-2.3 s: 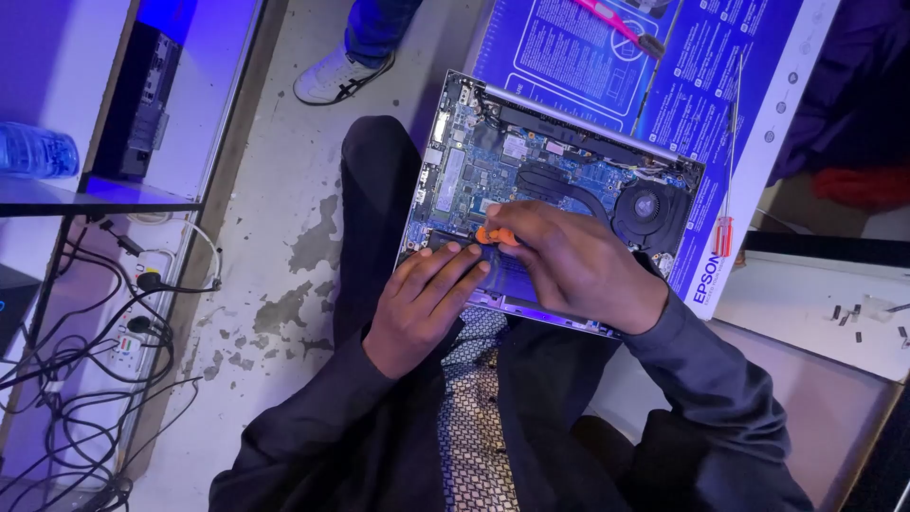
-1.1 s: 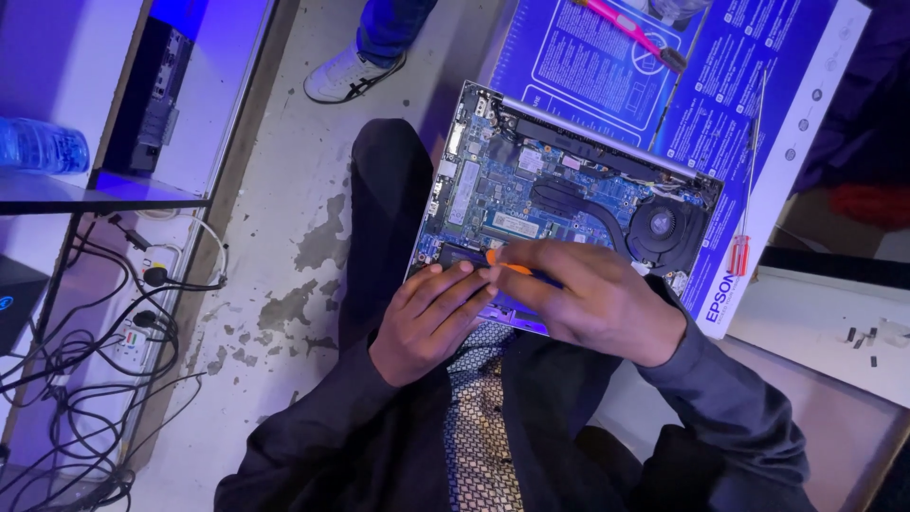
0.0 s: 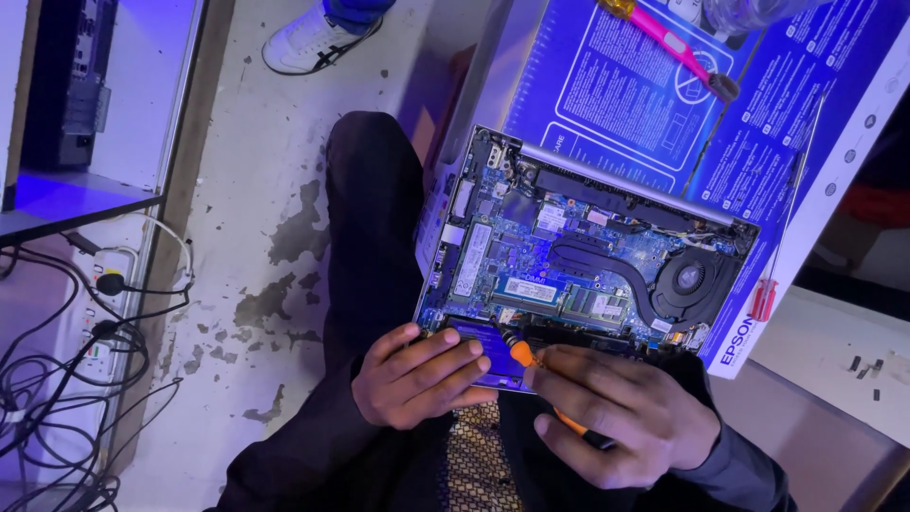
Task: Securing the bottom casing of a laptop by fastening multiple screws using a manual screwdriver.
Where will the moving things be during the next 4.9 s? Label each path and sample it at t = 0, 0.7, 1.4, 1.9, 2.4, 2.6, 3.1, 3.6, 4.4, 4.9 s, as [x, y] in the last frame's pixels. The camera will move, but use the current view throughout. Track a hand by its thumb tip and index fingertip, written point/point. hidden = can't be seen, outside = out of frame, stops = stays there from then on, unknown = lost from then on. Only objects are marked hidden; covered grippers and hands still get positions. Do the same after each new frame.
silver laptop: [586, 277] [586, 285] [585, 288] [576, 301] [574, 301] [578, 301] [580, 299] [571, 300] [566, 299] [565, 305]
orange screwdriver: [543, 380] [539, 385] [510, 370] [497, 340] [489, 327] hidden hidden hidden [786, 347] [887, 120]
left hand: [494, 383]/[483, 357] [496, 384]/[489, 360] [487, 388]/[485, 360] [490, 389]/[477, 363] [487, 390]/[470, 362] [481, 389]/[470, 360] [483, 386]/[468, 359] [460, 375]/[460, 358] [453, 366]/[453, 355] [409, 358]/[389, 329]
right hand: [537, 423]/[548, 426] [521, 411]/[539, 400] [518, 452]/[505, 419] [530, 415]/[541, 416] [514, 404]/[535, 412] [524, 414]/[527, 414] [503, 408]/[478, 390] [502, 403]/[515, 418] [812, 401]/[856, 449] [900, 166]/outside

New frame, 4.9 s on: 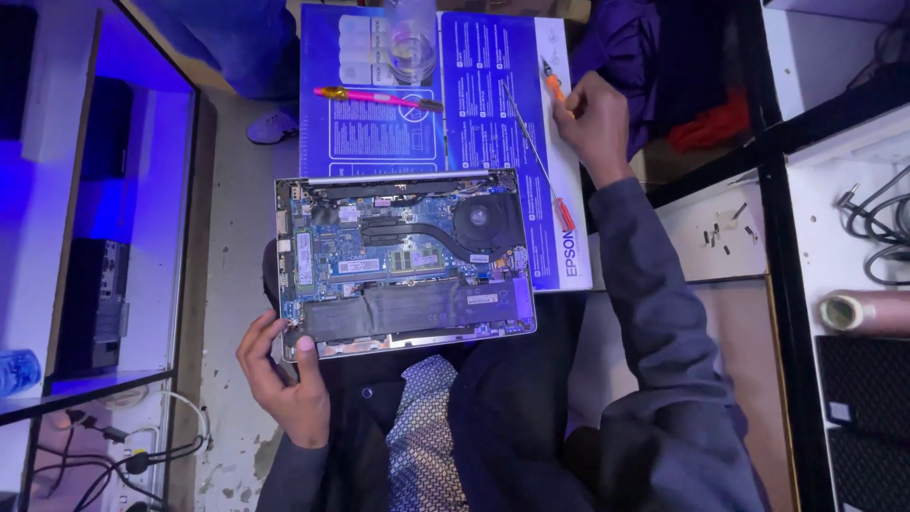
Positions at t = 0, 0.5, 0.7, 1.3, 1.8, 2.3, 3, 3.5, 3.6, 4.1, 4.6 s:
silver laptop: [404, 263] [404, 267] [401, 269] [395, 269] [375, 296] [373, 294] [399, 270] [386, 298] [384, 302] [339, 302] [310, 297]
orange screwdriver: [557, 91] [514, 103] stops
long red-handled screwdriver: [542, 168] [535, 163] [530, 165] [535, 170] [536, 159] [533, 179] [487, 160] [485, 201] [486, 208] [520, 216] [517, 238]
left hand: [307, 341]/[282, 322] [283, 339]/[281, 307] [281, 331]/[281, 298] [275, 342]/[272, 307] [249, 375]/[249, 336] [243, 367]/[248, 328] [338, 350]/[348, 336] [370, 344]/[355, 321] [361, 342]/[340, 314] [313, 361]/[290, 325] [304, 375]/[276, 338]
right hand: [562, 104]/[576, 111] [546, 183]/[554, 183] [525, 222]/[519, 205] [542, 159]/[548, 143] [557, 181]/[557, 181] [528, 192]/[525, 196] [485, 211]/[489, 184] [476, 236]/[485, 227] [479, 237]/[490, 235] [501, 236]/[498, 240] [503, 241]/[491, 236]

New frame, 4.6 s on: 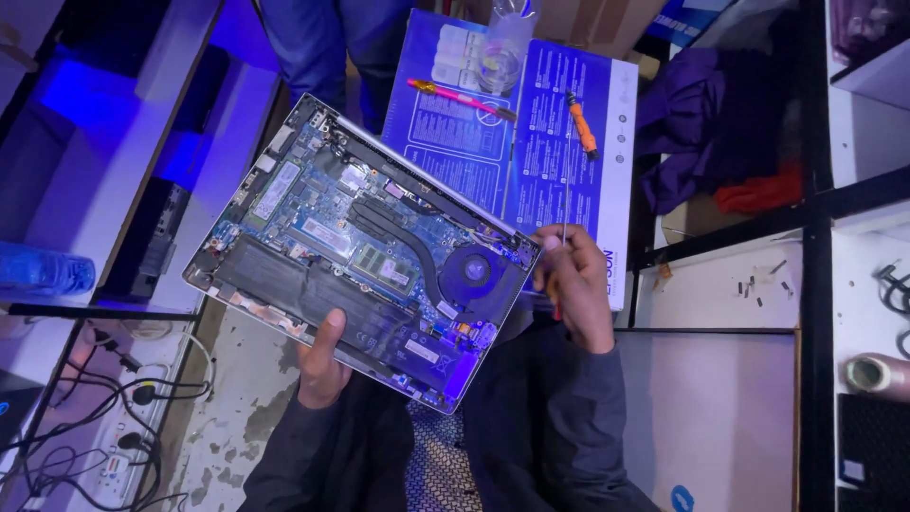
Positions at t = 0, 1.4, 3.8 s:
silver laptop: [365, 253] [339, 305] [436, 252]
long red-handled screwdriver: [563, 245] [457, 312] [643, 117]
left hand: [342, 321]/[326, 283] [323, 301]/[345, 254] [410, 327]/[444, 335]
right hand: [554, 238]/[542, 234] [461, 331]/[468, 289] [660, 128]/[665, 115]

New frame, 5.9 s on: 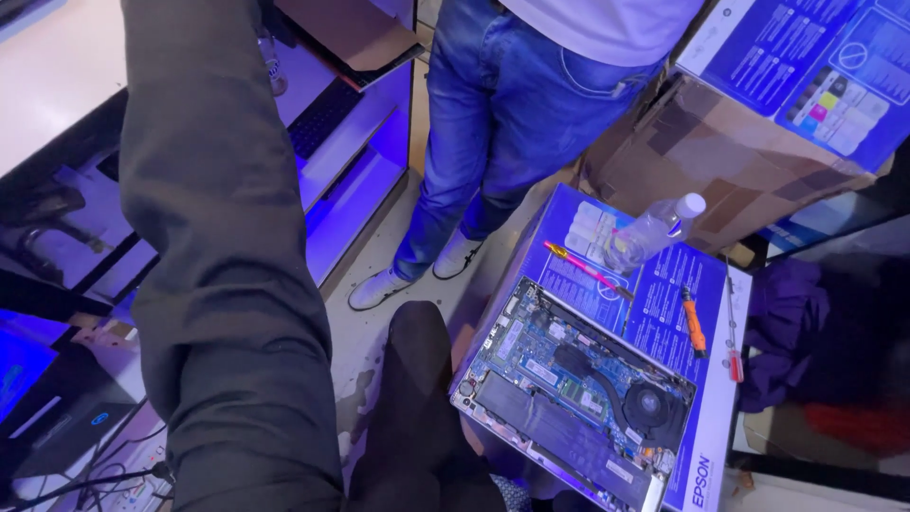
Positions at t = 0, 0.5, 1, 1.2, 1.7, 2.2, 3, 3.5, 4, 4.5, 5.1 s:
silver laptop bottom cover: hidden hidden hidden [331, 349] [493, 459] [541, 505] [577, 406] [576, 399] [576, 394] stops

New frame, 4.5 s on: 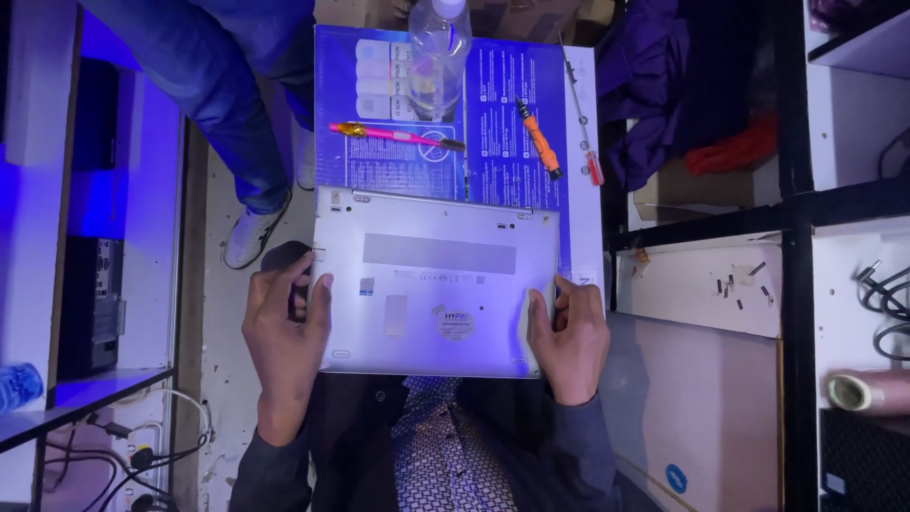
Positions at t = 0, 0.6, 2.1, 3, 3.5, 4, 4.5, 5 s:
silver laptop: [437, 282] [437, 282] [437, 282] [437, 282] [442, 309] [440, 319] [471, 414] outside
silver laptop bottom cover: [437, 284] [432, 280] [433, 289] [428, 282] [432, 288] [432, 294] [456, 330] [474, 368]
left hand: [327, 278]/[309, 257] [436, 329]/[408, 258] [504, 400]/[514, 372] [474, 241]/[482, 206] [337, 204]/[320, 189] [325, 193]/[315, 195] [311, 235]/[293, 210] [283, 334]/[260, 301]
right hand: [535, 292]/[556, 279] [528, 246]/[543, 203] [538, 242]/[539, 208] [518, 232]/[533, 204] [508, 217]/[523, 210] [528, 215]/[531, 217] [627, 256]/[604, 244] [687, 337]/[678, 307]

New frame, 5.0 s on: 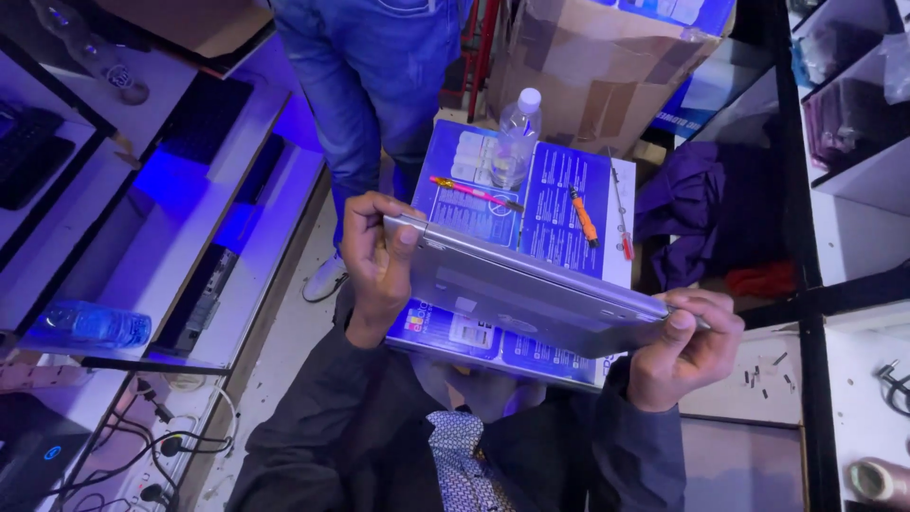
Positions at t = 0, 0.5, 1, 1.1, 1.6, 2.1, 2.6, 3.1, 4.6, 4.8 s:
silver laptop: [523, 277] [526, 282] [523, 291] [522, 292] [514, 302] [525, 301] [520, 300] [517, 292] [481, 303] [482, 308]
silver laptop bottom cover: [520, 300] [523, 303] [533, 310] [537, 311] [519, 308] [501, 306] [483, 304] [487, 299] [486, 302] [485, 307]
left hand: [412, 230]/[401, 215] [436, 258]/[407, 233] [522, 298]/[512, 269] [523, 298]/[512, 276] [608, 333]/[602, 308] [627, 333]/[628, 312] [638, 329]/[634, 316] [630, 319]/[633, 305] [401, 299]/[403, 262] [400, 299]/[401, 271]
right hand: [682, 314]/[681, 305] [645, 321]/[656, 308] [597, 340]/[642, 322] [596, 339]/[637, 322] [635, 353]/[655, 326] [642, 352]/[659, 331] [638, 352]/[639, 332] [646, 347]/[637, 323] [594, 314]/[590, 294] [611, 341]/[613, 289]

